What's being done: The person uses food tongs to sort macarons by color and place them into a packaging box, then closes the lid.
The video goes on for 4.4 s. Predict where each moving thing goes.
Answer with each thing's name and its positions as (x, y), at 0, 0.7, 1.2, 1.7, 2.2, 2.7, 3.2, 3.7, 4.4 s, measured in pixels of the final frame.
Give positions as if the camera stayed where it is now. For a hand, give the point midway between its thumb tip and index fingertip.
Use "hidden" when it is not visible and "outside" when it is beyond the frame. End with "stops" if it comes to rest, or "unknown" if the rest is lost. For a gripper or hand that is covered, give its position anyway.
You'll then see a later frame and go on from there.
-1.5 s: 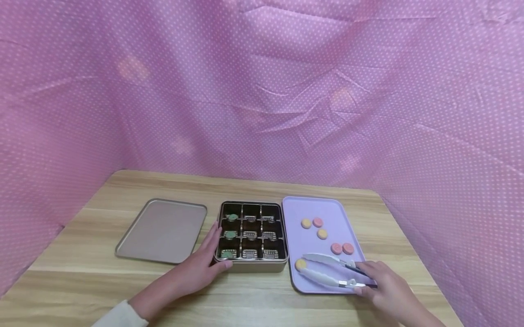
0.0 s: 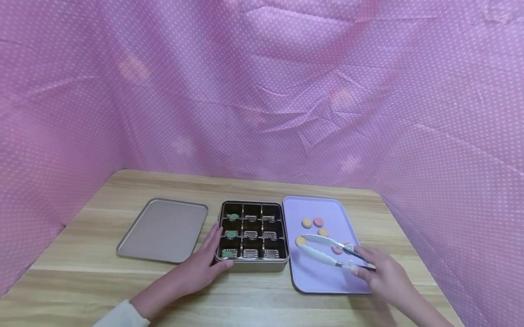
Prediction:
white-tipped metal food tongs: (338, 254) (310, 247) (296, 248) (292, 247) (292, 246) (304, 242) (325, 245) (346, 246) (353, 246)
yellow macaron: (300, 241) (271, 238) (257, 244) (253, 245) (251, 252) stops
right hand: (348, 258) (319, 248) (305, 248) (301, 248) (301, 247) (312, 244) (335, 247) (355, 249) (363, 250)

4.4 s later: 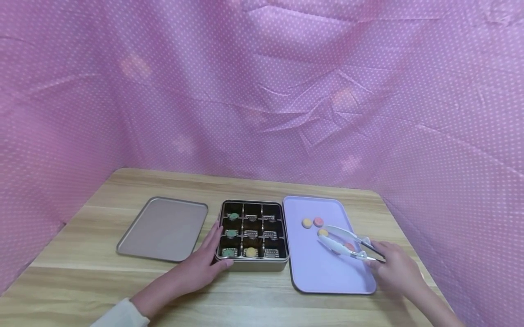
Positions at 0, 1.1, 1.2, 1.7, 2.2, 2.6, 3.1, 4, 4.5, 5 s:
white-tipped metal food tongs: (354, 246) (350, 245) (349, 245) (342, 240) (331, 236) (318, 235) (299, 231) (287, 229) (293, 229) (312, 229)
yellow macaron: (323, 233) (320, 232) (319, 231) (307, 224) (297, 221) (283, 222) (263, 223) (253, 234) stops
right hand: (364, 251) (361, 251) (359, 250) (352, 245) (336, 240) (326, 236) (305, 232) (293, 231) (300, 232) (321, 232)

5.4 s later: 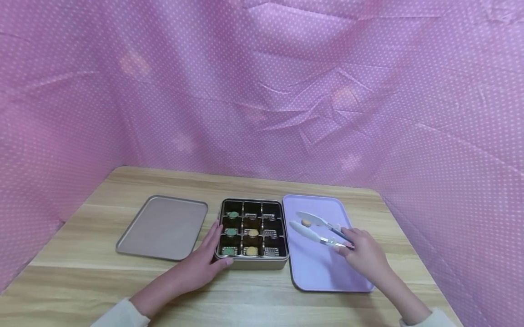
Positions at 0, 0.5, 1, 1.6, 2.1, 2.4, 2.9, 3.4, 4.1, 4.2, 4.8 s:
white-tipped metal food tongs: (325, 233) (336, 243) (339, 243) (335, 237) (335, 237) (333, 236) (328, 231) (311, 223) (289, 221) (288, 221) (282, 220)
yellow macaron: (306, 223) (306, 223) (306, 223) (306, 220) (305, 221) (305, 219) (297, 213) (280, 207) (258, 207) (257, 207) (251, 209)
right hand: (334, 238) (345, 249) (346, 248) (337, 242) (337, 241) (337, 240) (335, 234) (318, 228) (295, 224) (293, 223) (287, 223)

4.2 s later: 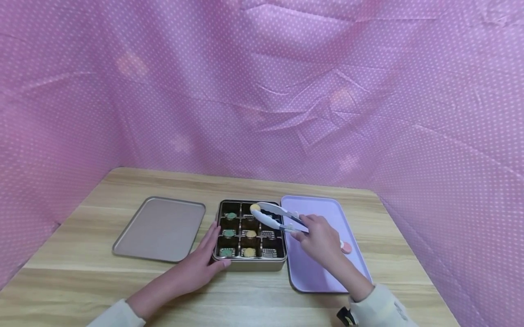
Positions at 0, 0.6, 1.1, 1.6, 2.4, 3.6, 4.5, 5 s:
white-tipped metal food tongs: (286, 222) (280, 221) (283, 221) (297, 226) (338, 247) (365, 266) (366, 272) (364, 272)
right hand: (291, 224) (285, 224) (288, 224) (303, 230) (344, 252) (373, 273) (373, 279) (371, 278)

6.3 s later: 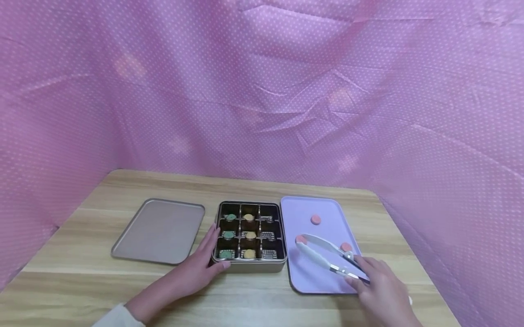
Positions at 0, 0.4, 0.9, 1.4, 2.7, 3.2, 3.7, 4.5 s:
white-tipped metal food tongs: (338, 261) (321, 258) (314, 257) (313, 258) (346, 241) (347, 239) (344, 236) (341, 236)
pink macaron: (301, 240) (282, 242) (274, 245) (270, 255) stops
right hand: (344, 266) (330, 261) (321, 260) (320, 261) (354, 247) (353, 245) (347, 241) (344, 241)

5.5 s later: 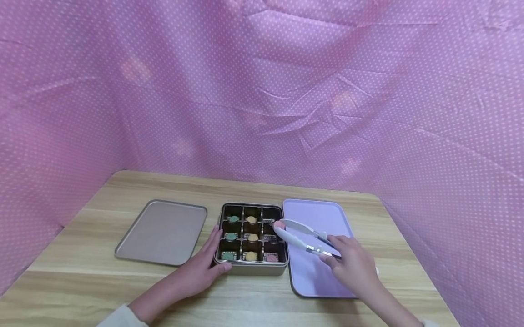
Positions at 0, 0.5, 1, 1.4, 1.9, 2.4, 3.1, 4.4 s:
white-tipped metal food tongs: (314, 242) (311, 244) (310, 244) (316, 246) (334, 256) (352, 265) (374, 271) (378, 276)
pink macaron: (279, 225) (275, 228) (271, 237) stops
right hand: (319, 245) (315, 247) (316, 248) (323, 250) (341, 260) (360, 271) (381, 273) (384, 282)

